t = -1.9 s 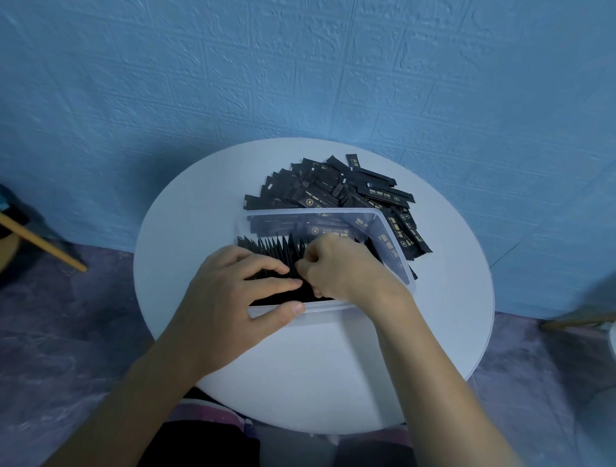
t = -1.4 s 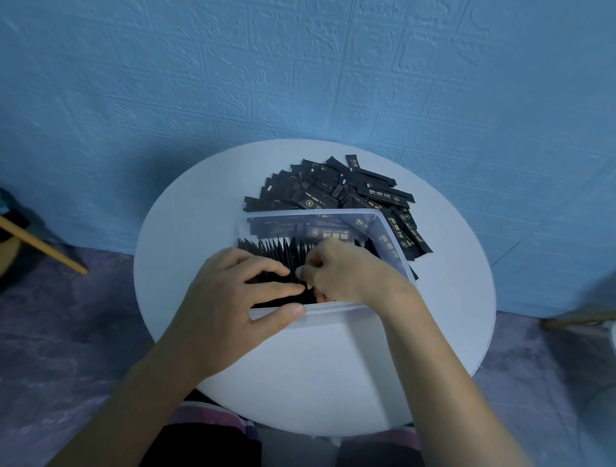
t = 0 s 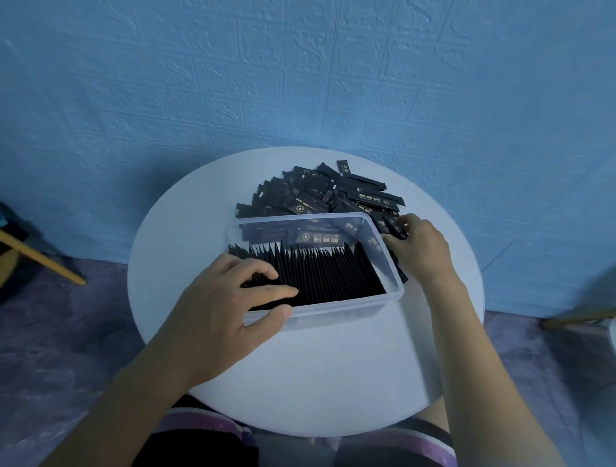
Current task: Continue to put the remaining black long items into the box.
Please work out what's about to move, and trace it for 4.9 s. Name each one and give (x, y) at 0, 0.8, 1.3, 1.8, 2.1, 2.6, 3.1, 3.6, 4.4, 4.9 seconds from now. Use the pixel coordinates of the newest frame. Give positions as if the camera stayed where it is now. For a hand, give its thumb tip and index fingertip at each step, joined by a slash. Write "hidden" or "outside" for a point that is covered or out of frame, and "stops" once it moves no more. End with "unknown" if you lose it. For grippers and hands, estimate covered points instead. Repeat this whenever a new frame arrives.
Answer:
black sachet bunch: (395, 229) (403, 210) (301, 260) (294, 268) (294, 266) hidden hidden hidden hidden hidden
black sachet bunch: hidden hidden hidden hidden hidden hidden hidden (385, 240) (387, 234) (377, 202)
left hand: (281, 303)/(293, 290) (283, 302)/(295, 288) (283, 302)/(293, 288) (284, 303)/(294, 289) (289, 303)/(298, 288) (316, 310)/(305, 289) (313, 308)/(299, 291) stops
right hand: (381, 233)/(396, 224) (394, 208)/(396, 210) (289, 267)/(303, 250) (295, 270)/(297, 261) (299, 268)/(299, 263) (304, 270)/(299, 269) (367, 219)/(361, 220) (369, 254)/(374, 238) (381, 240)/(387, 236) (364, 205)/(389, 218)

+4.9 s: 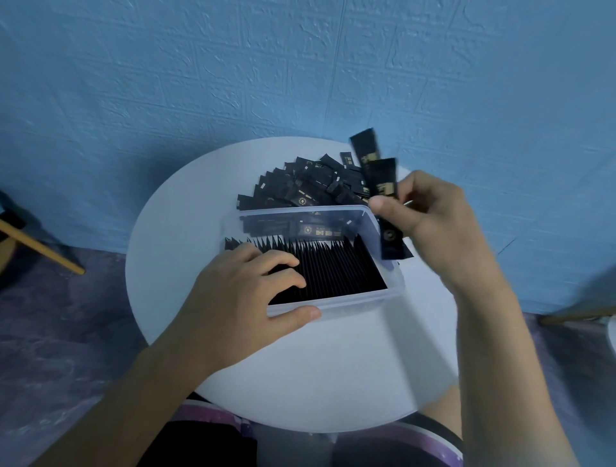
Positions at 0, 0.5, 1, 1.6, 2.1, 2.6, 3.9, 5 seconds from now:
black sachet bunch: (384, 195) (307, 264) (304, 263) (302, 258) hidden hidden hidden hidden
black sachet bunch: hidden hidden hidden hidden hidden (387, 230) (376, 201) (305, 258)
left hand: (315, 303)/(300, 286) (315, 304)/(301, 285) (314, 303)/(302, 279) (314, 304)/(311, 273) (313, 301)/(308, 284) (313, 301)/(308, 284) (314, 303)/(309, 284) (314, 303)/(312, 276)
right hand: (370, 198)/(396, 212) (303, 251)/(319, 265) (304, 257)/(304, 252) (309, 261)/(303, 253) (357, 226)/(350, 230) (384, 236)/(383, 227) (370, 209)/(377, 221) (306, 262)/(307, 252)

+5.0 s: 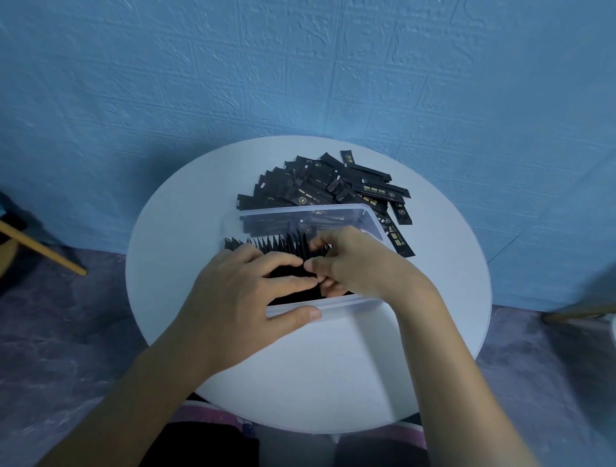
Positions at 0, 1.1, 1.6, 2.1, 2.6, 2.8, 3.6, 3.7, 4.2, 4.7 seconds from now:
black sachet bunch: hidden (381, 215) (381, 215) (377, 209) (382, 215) (389, 212) (333, 244) (329, 250) (316, 257) (319, 263)
left hand: (315, 303)/(313, 276) (316, 302)/(314, 282) (316, 303)/(315, 283) (316, 303)/(315, 281) (315, 303)/(316, 283) (315, 301)/(315, 282) (316, 302)/(314, 283) (314, 303)/(313, 284) (313, 303)/(314, 281) (317, 311)/(322, 286)
right hand: (307, 262)/(308, 252) (363, 221)/(363, 209) (364, 219)/(368, 215) (382, 215)/(383, 224) (390, 227)/(387, 233) (395, 219)/(395, 222) (328, 247)/(347, 256) (323, 247)/(346, 267) (315, 258)/(326, 267) (322, 267)/(317, 237)

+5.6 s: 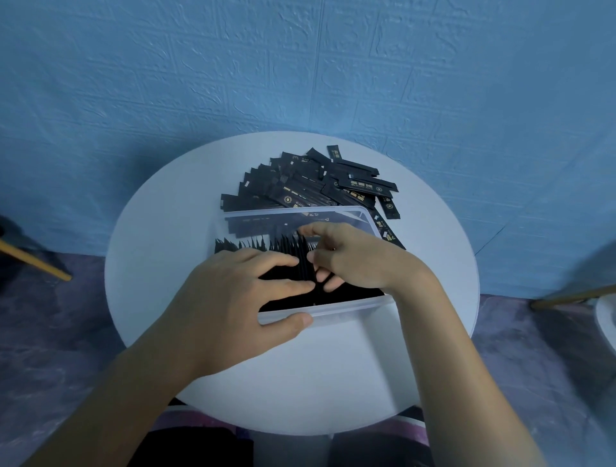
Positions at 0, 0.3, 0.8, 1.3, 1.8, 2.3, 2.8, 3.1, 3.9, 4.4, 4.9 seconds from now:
black sachet bunch: hidden hidden hidden hidden hidden (353, 202) (342, 196) (345, 205) (354, 207) (318, 261) (313, 259)
left hand: (306, 309)/(310, 284) (306, 309)/(311, 284) (320, 312)/(315, 279) (324, 297)/(315, 278) (319, 284)/(316, 277) (319, 285)/(316, 277) (318, 284)/(316, 277) (317, 284)/(315, 277) (317, 284)/(315, 277) (315, 286)/(316, 278) (315, 285)/(318, 272)
right hand: (311, 252)/(297, 228) (306, 253)/(293, 227) (312, 256)/(296, 227) (380, 201)/(373, 202) (370, 234)/(376, 228) (376, 227)/(375, 230) (358, 222)/(358, 212) (367, 217)/(368, 221) (354, 215)/(370, 212) (320, 251)/(317, 243) (314, 255)/(306, 237)

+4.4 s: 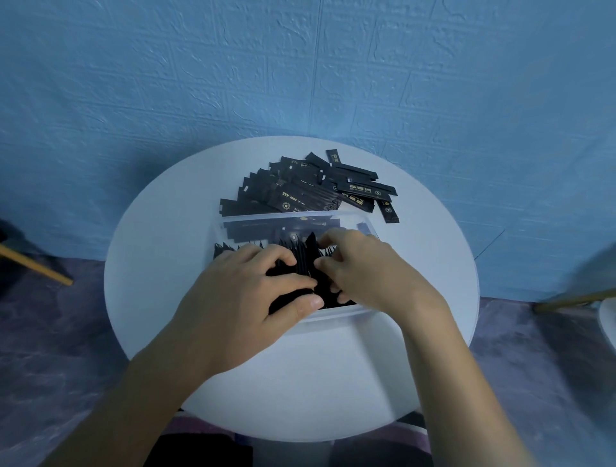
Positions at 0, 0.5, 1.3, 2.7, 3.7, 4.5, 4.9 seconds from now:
black sachet bunch: hidden hidden hidden (381, 241) (378, 225) (371, 210) (349, 226)
right hand: (318, 256)/(316, 247) (312, 259)/(305, 242) (316, 262)/(306, 243) (379, 245)/(381, 242) (380, 230)/(384, 236) (375, 215)/(376, 222) (348, 227)/(360, 233)

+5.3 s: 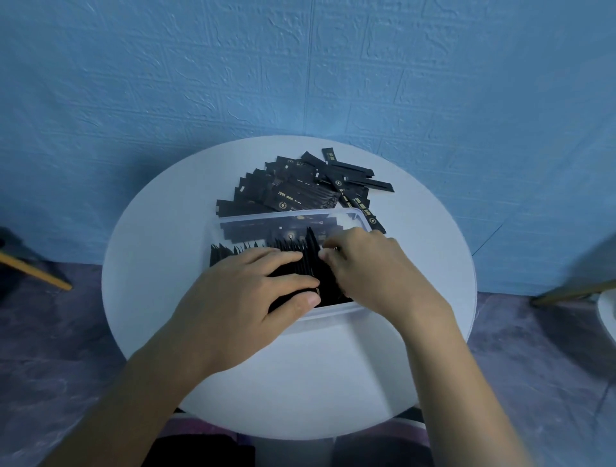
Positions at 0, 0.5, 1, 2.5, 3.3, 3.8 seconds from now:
black sachet: hidden hidden hidden (371, 219) (367, 213) (376, 237)
left hand: (310, 287)/(316, 281) (313, 288)/(322, 276) (312, 289)/(323, 280) (300, 286)/(315, 280) (296, 284)/(320, 276) (294, 284)/(318, 278)
right hand: (325, 252)/(329, 262) (329, 262)/(321, 260) (319, 252)/(306, 228) (319, 255)/(305, 226) (372, 215)/(378, 204) (376, 236)/(383, 234)

